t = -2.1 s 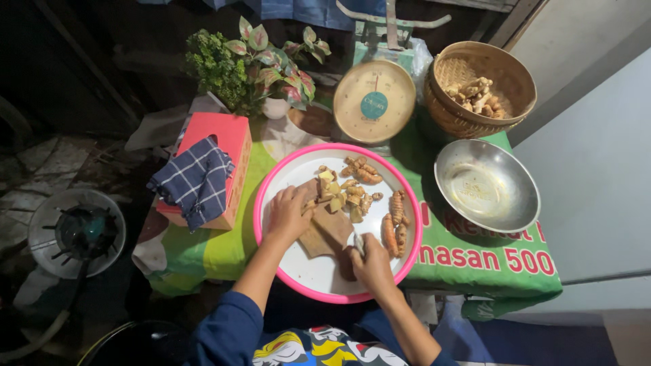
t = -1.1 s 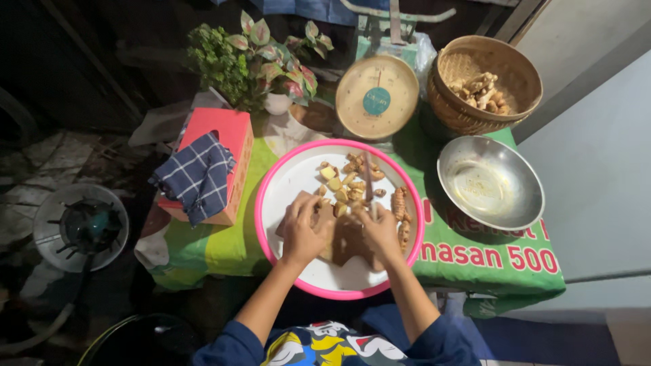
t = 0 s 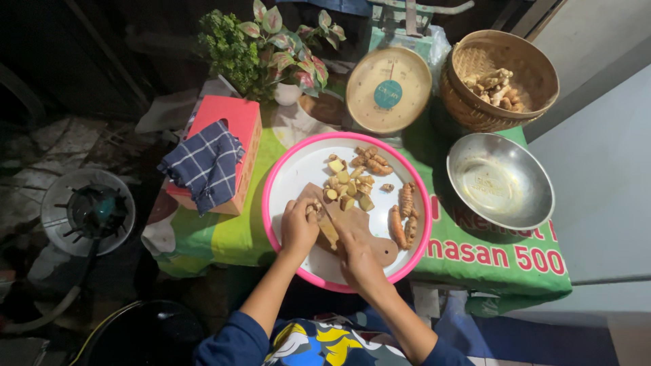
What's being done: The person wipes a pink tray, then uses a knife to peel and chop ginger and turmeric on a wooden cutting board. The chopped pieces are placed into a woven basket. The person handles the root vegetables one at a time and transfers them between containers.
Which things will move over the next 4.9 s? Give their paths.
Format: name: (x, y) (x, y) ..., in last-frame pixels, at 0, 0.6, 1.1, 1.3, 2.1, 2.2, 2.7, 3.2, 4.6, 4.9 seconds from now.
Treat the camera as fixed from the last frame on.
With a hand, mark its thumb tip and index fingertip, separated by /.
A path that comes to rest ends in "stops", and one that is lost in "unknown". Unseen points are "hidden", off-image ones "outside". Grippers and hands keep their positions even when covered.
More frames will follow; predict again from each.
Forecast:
small kitchen knife: (336, 226) (330, 230) (319, 218) (320, 221) (355, 230) (366, 226) (348, 236) (341, 237) (346, 235) (347, 234)
small knob of ginger: (313, 208) (312, 210) (316, 207) (315, 207) (325, 213) (328, 216) (335, 223) (334, 221) (338, 221) (340, 224)
left hand: (312, 212)/(313, 202) (311, 212)/(310, 208) (312, 212)/(312, 211) (310, 210)/(309, 205) (316, 208)/(325, 202) (321, 216)/(328, 206) (328, 231)/(334, 217) (328, 231)/(333, 216) (336, 227)/(340, 218) (338, 230)/(343, 220)
right hand: (342, 247)/(336, 221) (337, 250)/(333, 230) (324, 230)/(320, 213) (327, 234)/(322, 220) (358, 247)/(364, 237) (364, 240)/(368, 230) (351, 248)/(351, 220) (344, 248)/(342, 222) (347, 243)/(344, 220) (350, 243)/(348, 224)

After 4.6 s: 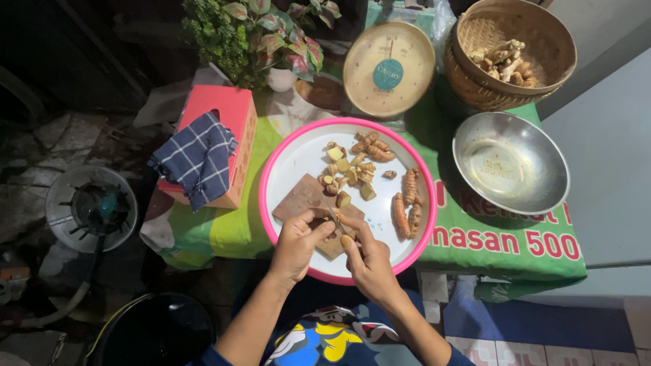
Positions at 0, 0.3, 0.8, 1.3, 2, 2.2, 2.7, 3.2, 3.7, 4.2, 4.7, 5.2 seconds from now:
small kitchen knife: (343, 232) (344, 231) (362, 226) (345, 231) (342, 227) (344, 232) (349, 220) (364, 230) (348, 228) (336, 235) (343, 231) (341, 236)
left hand: (332, 224)/(336, 214) (335, 227)/(339, 216) (330, 222)/(331, 203) (326, 223)/(331, 204) (330, 226)/(337, 209) (330, 225)/(335, 208) (340, 228)/(345, 215) (332, 223)/(336, 209) (328, 228)/(325, 205) (325, 233)/(328, 210) (338, 234)/(336, 216) (326, 236)/(332, 209)
right hand: (344, 240)/(340, 216) (347, 240)/(345, 220) (365, 223)/(355, 225) (348, 243)/(345, 214) (347, 244)/(342, 218) (347, 246)/(343, 219) (351, 233)/(352, 215) (366, 224)/(361, 202) (349, 242)/(349, 212) (341, 251)/(338, 222) (349, 241)/(343, 229) (345, 251)/(340, 226)

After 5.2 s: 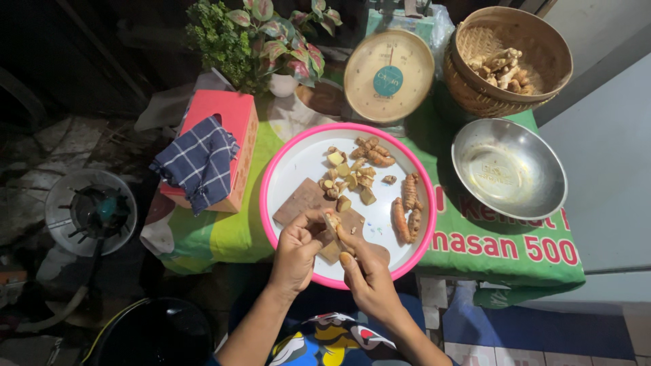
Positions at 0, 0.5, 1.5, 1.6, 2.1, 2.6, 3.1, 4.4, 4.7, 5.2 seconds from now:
small kitchen knife: (339, 242) (342, 241) (349, 231) (340, 236) (332, 241) (338, 241) (338, 234) (336, 236) (339, 229) (336, 235)
left hand: (324, 242)/(329, 214) (327, 230)/(326, 211) (319, 225)/(321, 205) (319, 229)/(319, 205) (321, 232)/(318, 212) (323, 229)/(321, 212) (328, 233)/(324, 215) (322, 232)/(324, 210) (329, 232)/(328, 214) (325, 235)/(327, 217)
right hand: (343, 257)/(338, 232) (345, 255)/(340, 224) (347, 241)/(343, 212) (339, 250)/(336, 217) (335, 252)/(330, 227) (340, 253)/(334, 221) (340, 242)/(340, 222) (339, 250)/(338, 216) (341, 243)/(340, 220) (339, 246)/(340, 221)

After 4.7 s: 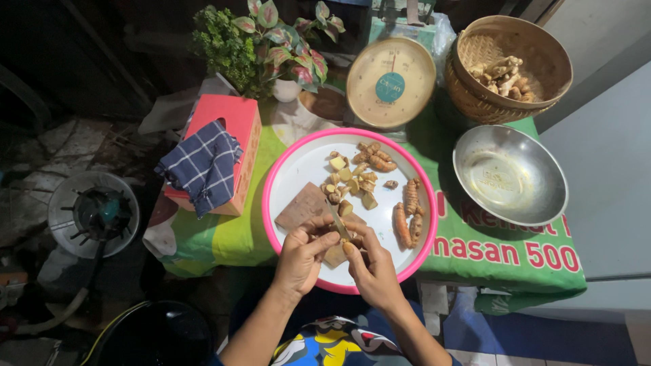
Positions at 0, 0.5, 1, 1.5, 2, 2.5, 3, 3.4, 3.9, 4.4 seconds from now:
small kitchen knife: (344, 234) (340, 239) (360, 234) (361, 233) (343, 241) (339, 240) (341, 239) (343, 236) (350, 234) (342, 240)
small knob of ginger: (339, 232) (337, 226) (335, 230) (331, 228) (333, 222) (332, 220) (335, 224) (338, 229) (339, 221) (336, 221)
right hand: (346, 247)/(344, 224) (343, 250)/(344, 226) (365, 236)/(353, 224) (365, 237)/(357, 227) (345, 255)/(342, 224) (343, 252)/(341, 228) (345, 252)/(344, 224) (350, 243)/(343, 231) (355, 246)/(354, 221) (344, 253)/(343, 227)

